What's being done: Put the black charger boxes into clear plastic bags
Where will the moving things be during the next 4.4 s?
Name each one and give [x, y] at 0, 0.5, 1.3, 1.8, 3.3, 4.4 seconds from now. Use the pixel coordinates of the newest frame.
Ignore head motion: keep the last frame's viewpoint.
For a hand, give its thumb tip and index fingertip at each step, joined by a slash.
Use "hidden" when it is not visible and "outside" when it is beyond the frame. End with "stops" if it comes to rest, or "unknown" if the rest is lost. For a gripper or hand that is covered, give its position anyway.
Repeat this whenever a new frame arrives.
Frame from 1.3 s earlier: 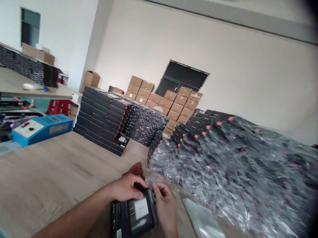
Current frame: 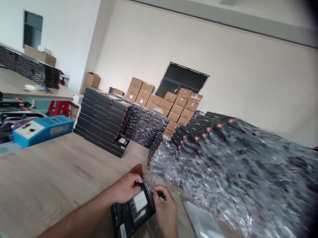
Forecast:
black charger box: [134, 211] [131, 210] [129, 223] stops
clear plastic bag: [151, 183] [153, 185] [154, 190] [156, 189] [153, 188] [151, 188]
left hand: [139, 188]/[144, 185] [139, 187]/[142, 185] [138, 208]/[151, 194] [141, 205]/[155, 189] [142, 205]/[157, 199] [141, 206]/[151, 195]
right hand: [155, 189]/[154, 190] [159, 191]/[158, 190] [161, 188]/[162, 193] [165, 187]/[165, 187] [153, 188]/[150, 189] [151, 190]/[150, 192]

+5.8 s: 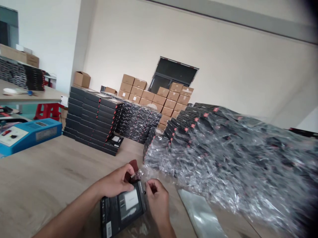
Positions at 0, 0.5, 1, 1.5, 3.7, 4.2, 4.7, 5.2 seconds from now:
black charger box: [123, 208] [125, 206] [124, 203] [126, 205] [141, 190] [143, 189] [163, 184] [138, 153]
clear plastic bag: [143, 177] [143, 177] [147, 177] [148, 177] [145, 180] [143, 190] [154, 195] [136, 162]
left hand: [131, 189]/[134, 177] [132, 186]/[137, 176] [132, 179]/[140, 174] [134, 181]/[140, 177] [126, 199]/[128, 188] [128, 203]/[131, 193] [132, 213]/[137, 197] [135, 172]/[135, 154]
right hand: [147, 182]/[146, 186] [147, 182]/[145, 184] [152, 184]/[150, 187] [156, 180]/[155, 179] [144, 205]/[142, 188] [141, 208]/[140, 186] [171, 178]/[168, 179] [134, 185]/[127, 192]

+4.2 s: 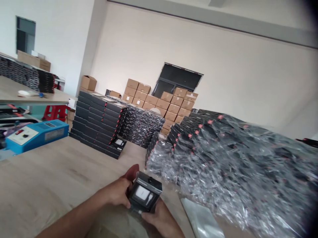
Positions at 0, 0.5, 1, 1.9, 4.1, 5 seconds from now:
black charger box: [144, 194] [165, 191] [141, 157] [165, 136] hidden hidden
clear plastic bag: [144, 196] [156, 202] [139, 166] [163, 141] hidden hidden
black charger box: [119, 142] [119, 142] [119, 142] [119, 151] [116, 160] [129, 199]
clear plastic bag: hidden hidden hidden [161, 209] hidden [157, 224]
dark red cloth: [132, 173] [132, 173] [132, 173] [132, 173] [130, 179] [136, 166]
left hand: [129, 208]/[133, 198] [133, 219]/[138, 203] [138, 176]/[137, 159] [134, 143]/[131, 141] [107, 150]/[117, 151] [132, 173]/[138, 174]
right hand: [142, 214]/[142, 191] [174, 185]/[170, 186] [136, 190]/[128, 197] [138, 191]/[134, 197] [132, 183]/[131, 170] [159, 219]/[162, 231]

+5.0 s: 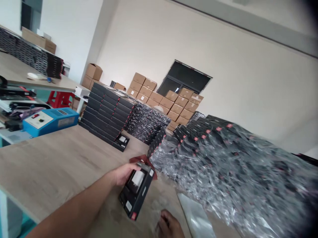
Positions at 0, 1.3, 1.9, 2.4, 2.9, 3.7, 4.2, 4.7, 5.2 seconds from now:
black charger box: [136, 190] [137, 196] [137, 193] [134, 199] [135, 197] [137, 196] [136, 196] [136, 195] [140, 190]
clear plastic bag: [159, 213] [150, 177] [155, 177] [154, 178] [153, 173] [153, 174] [153, 174] [152, 176] [156, 174]
left hand: [141, 168]/[145, 169] [147, 179]/[140, 182] [145, 175]/[138, 178] [140, 187]/[143, 177] [142, 186]/[143, 172] [143, 183]/[143, 176] [142, 181]/[146, 179] [141, 177]/[144, 172] [143, 171]/[148, 164]
right hand: [162, 209]/[163, 219] [151, 180]/[151, 178] [162, 179]/[161, 179] [160, 180]/[159, 181] [155, 180]/[152, 178] [156, 180]/[154, 178] [153, 182]/[152, 183] [159, 181]/[158, 186] [160, 182]/[160, 184]

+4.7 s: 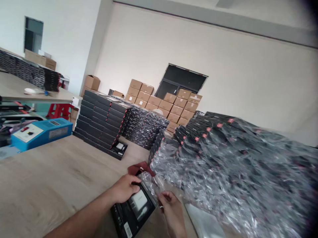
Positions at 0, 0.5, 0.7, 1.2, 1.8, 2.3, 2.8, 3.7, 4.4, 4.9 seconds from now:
black charger box: [133, 210] [137, 204] [138, 203] [136, 204] [146, 191] [146, 192] [147, 191] [153, 172] [171, 135] [173, 134]
clear plastic bag: [152, 185] [155, 182] [156, 182] [154, 181] [152, 179] [152, 183] [147, 186] [150, 183] [168, 143] [169, 141]
black charger box: [120, 147] [120, 147] [120, 147] [120, 147] [120, 147] [120, 147] [120, 147] [120, 147] [126, 150] [129, 152]
left hand: [138, 187]/[142, 181] [140, 179]/[145, 171] [140, 180]/[146, 170] [138, 179]/[144, 173] [145, 179]/[145, 170] [141, 191]/[143, 179] [131, 206]/[134, 196] [149, 199]/[148, 169] [167, 132]/[159, 137] [133, 158]/[130, 151]
right hand: [159, 190]/[159, 196] [160, 191]/[160, 194] [161, 190]/[161, 192] [158, 190]/[157, 192] [161, 187]/[163, 179] [157, 194]/[156, 183] [152, 197]/[152, 184] [156, 187]/[148, 188] [139, 198]/[135, 203] [138, 189]/[136, 186]

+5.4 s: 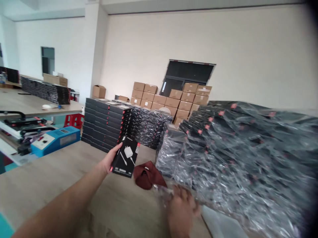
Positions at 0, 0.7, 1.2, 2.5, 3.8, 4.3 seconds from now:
black charger box: [125, 157] [128, 169] hidden [123, 161] [128, 173] [124, 163]
clear plastic bag: [171, 196] [136, 194] stops
dark red cloth: [148, 176] [136, 181] [125, 181] [150, 188] [129, 198] [124, 198]
left hand: [126, 146]/[134, 155] [118, 154]/[130, 158] unknown
right hand: [170, 192]/[168, 184] [129, 186]/[127, 185] [108, 164]/[118, 148] [166, 176]/[156, 169] [139, 156]/[144, 148] [129, 192]/[119, 181]

